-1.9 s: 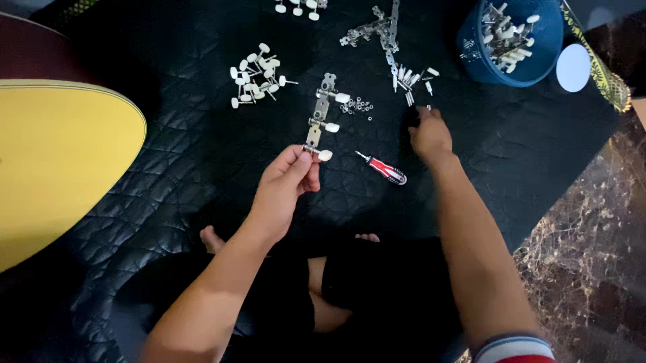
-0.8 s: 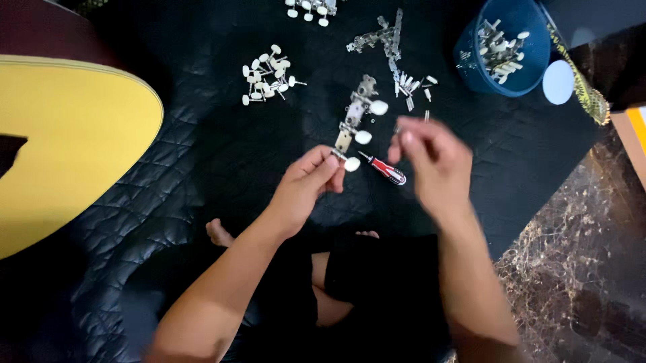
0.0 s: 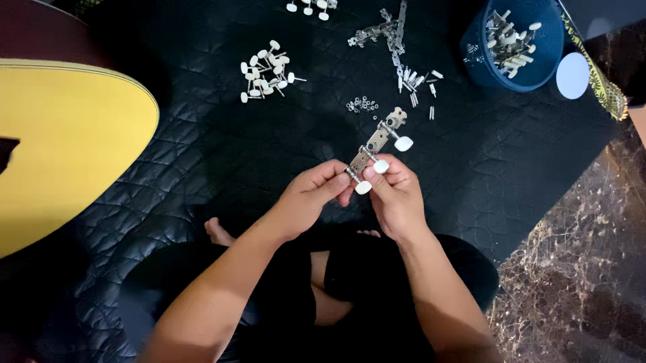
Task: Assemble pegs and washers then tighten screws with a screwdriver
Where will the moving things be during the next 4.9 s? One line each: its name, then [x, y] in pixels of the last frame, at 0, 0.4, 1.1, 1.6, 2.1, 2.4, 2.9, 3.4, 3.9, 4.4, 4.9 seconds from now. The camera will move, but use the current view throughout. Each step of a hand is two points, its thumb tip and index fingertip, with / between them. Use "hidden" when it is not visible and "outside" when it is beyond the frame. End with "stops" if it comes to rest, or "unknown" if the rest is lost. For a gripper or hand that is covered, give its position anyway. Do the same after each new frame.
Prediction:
metal tuner plate with three white pegs: [376, 142] [376, 143] [333, 145] [324, 151] [325, 150] [326, 151] [328, 153] [328, 155] [328, 151] stops
left hand: [347, 175]/[352, 190] [346, 176]/[352, 193] [317, 165]/[322, 172] [308, 169]/[313, 174] stops
right hand: [365, 166]/[364, 166] [362, 168]/[363, 168] [328, 163]/[326, 156] [321, 169]/[324, 159] [320, 171]/[320, 174] [321, 171]/[321, 170] [321, 172]/[323, 171] [321, 174]/[321, 172] [322, 170]/[323, 170] stops

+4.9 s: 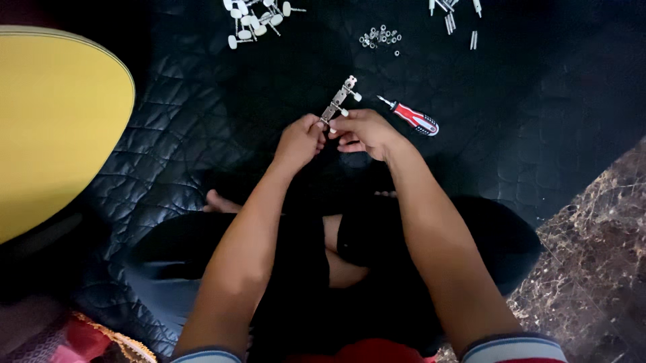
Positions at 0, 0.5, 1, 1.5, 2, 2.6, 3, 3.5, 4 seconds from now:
right hand: [330, 124]/[331, 125] [327, 128]/[331, 128] [409, 59]/[402, 48] [396, 46]/[394, 42] [334, 95]/[329, 98] [325, 112]/[323, 112] stops

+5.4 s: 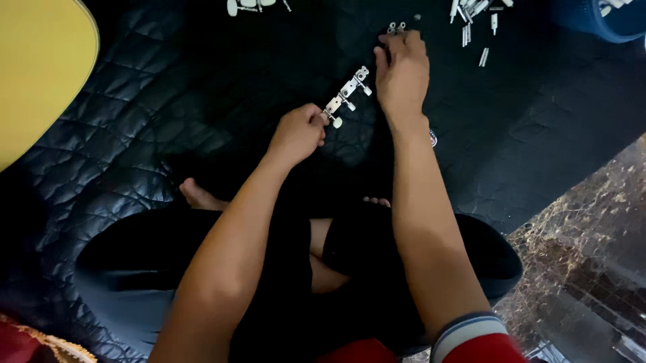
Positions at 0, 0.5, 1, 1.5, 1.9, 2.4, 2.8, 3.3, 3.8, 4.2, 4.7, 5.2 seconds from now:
right hand: [378, 49]/[382, 36] [388, 53]/[388, 52] [369, 68]/[369, 59] [334, 107]/[331, 104] [333, 106]/[331, 114] [342, 109]/[331, 114] [338, 111]/[343, 112] [439, 72]/[430, 60] [431, 75]/[430, 60] [419, 64]/[416, 60] [365, 86]/[365, 84] [339, 114]/[328, 121]

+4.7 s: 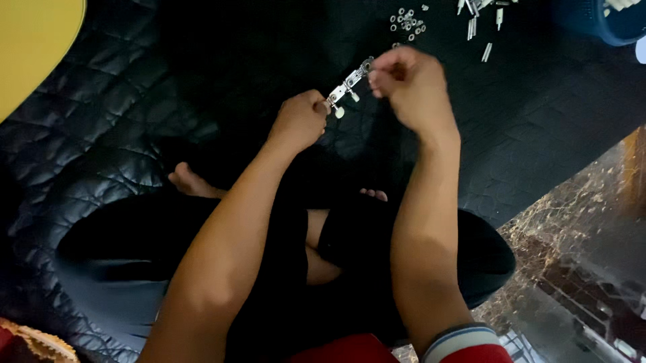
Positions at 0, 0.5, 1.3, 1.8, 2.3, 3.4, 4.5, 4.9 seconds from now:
red and white screwdriver: [418, 120] [418, 120] [418, 120] [418, 120] [418, 120] [418, 120] [370, 129] [364, 123]
right hand: [372, 74]/[372, 72] [342, 101]/[330, 108] [345, 99]/[335, 101] [345, 93]/[335, 96] [341, 94]/[340, 103] [374, 64]/[381, 66] [376, 147]/[376, 121] [371, 138]/[371, 114]

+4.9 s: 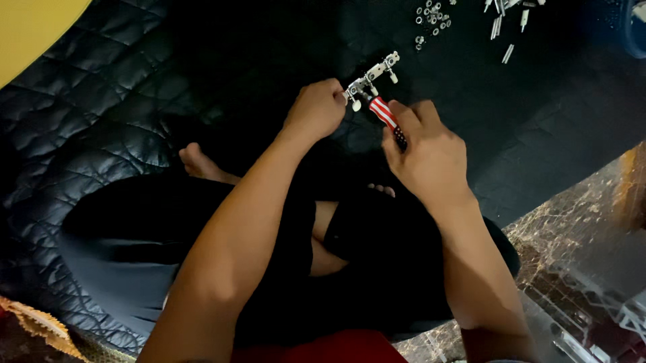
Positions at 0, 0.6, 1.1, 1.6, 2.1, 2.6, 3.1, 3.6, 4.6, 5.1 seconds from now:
red and white screwdriver: [385, 114] [383, 113] [380, 112] [377, 92] [377, 90] [376, 89] [376, 82] [371, 83] [364, 85] [375, 83]
right hand: [388, 130]/[390, 105] [389, 131]/[389, 108] [383, 125]/[387, 107] [387, 113]/[389, 75] [389, 104]/[393, 77] [376, 87]/[395, 89] [375, 87]/[383, 56] [365, 81]/[382, 70] [362, 81]/[378, 74] [373, 103]/[379, 60]

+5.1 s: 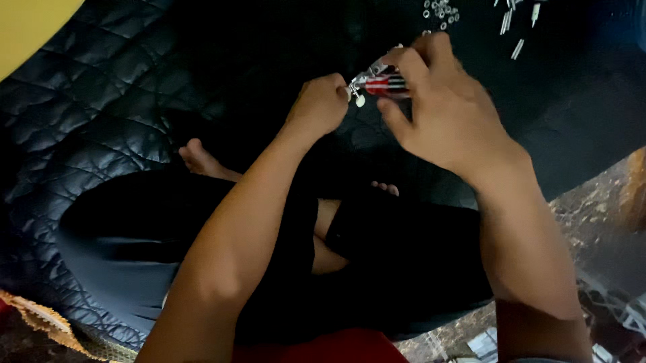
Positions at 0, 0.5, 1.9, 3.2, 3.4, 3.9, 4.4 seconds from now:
red and white screwdriver: [385, 85] [373, 89] [387, 88] [381, 99] [380, 98] [388, 122] [391, 121]
left hand: [344, 88]/[350, 99] [343, 90]/[349, 102] [344, 92]/[349, 103] [342, 93]/[348, 102] [344, 92]/[350, 106] [351, 101]/[354, 104] [354, 102]/[363, 89]
right hand: [381, 104]/[388, 60] [371, 82]/[396, 84] [386, 98]/[398, 58] [374, 106]/[398, 98] [386, 115]/[392, 95] [393, 143]/[398, 128] [392, 141]/[397, 127]

